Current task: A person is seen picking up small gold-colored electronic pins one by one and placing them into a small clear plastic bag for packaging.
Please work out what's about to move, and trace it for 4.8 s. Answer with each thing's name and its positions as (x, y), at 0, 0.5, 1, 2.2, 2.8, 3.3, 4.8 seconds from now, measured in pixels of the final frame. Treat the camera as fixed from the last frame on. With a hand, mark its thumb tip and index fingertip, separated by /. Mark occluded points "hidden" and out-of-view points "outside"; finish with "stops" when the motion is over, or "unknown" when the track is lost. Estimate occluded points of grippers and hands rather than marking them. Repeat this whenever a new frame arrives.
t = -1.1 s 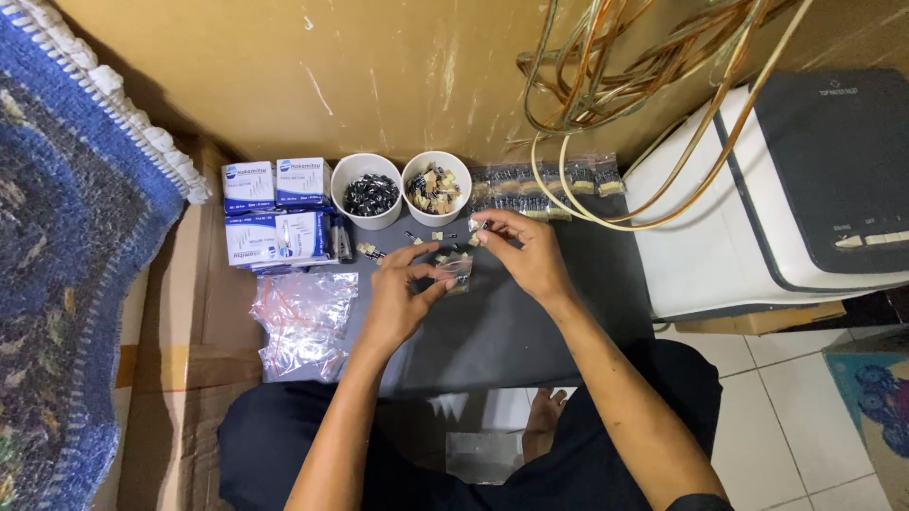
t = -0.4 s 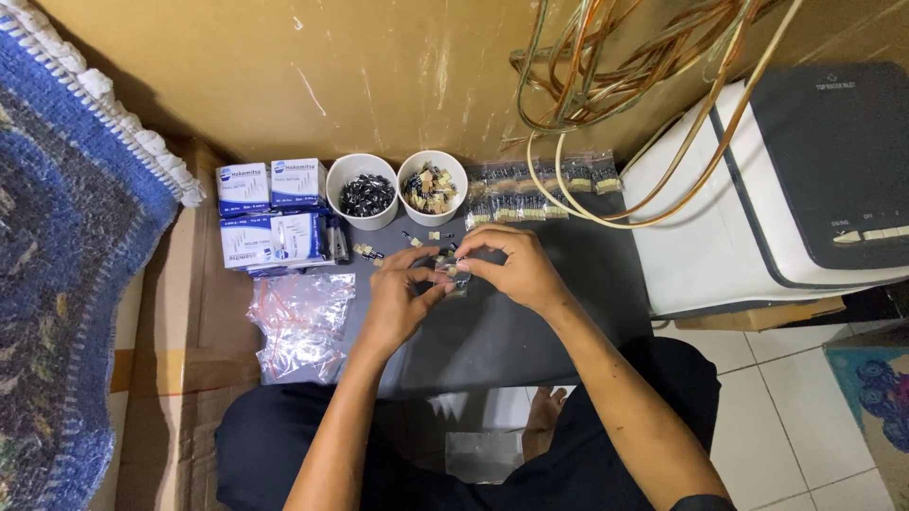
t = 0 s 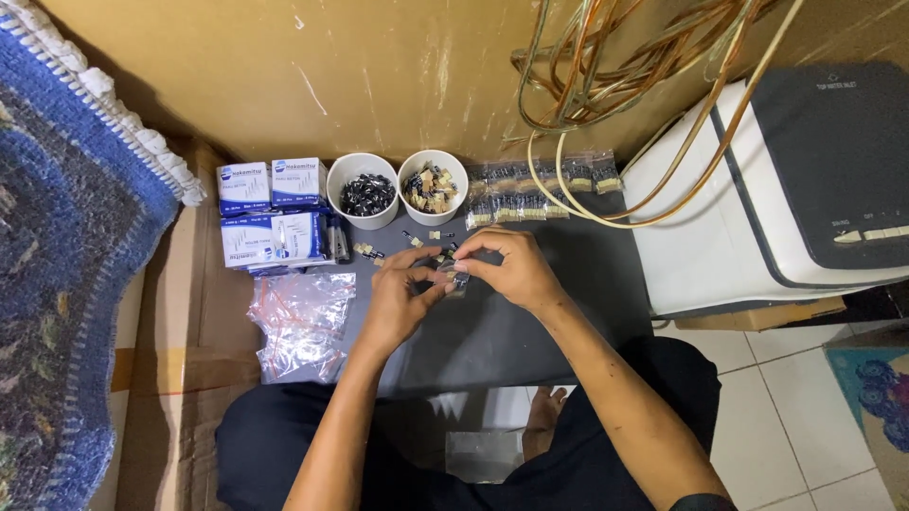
right hand: (457, 263)/(455, 257) (457, 268)/(455, 262) (457, 268)/(455, 262) (449, 293)/(441, 275) (454, 275)/(449, 249) (456, 274)/(454, 240) (455, 278)/(446, 241)

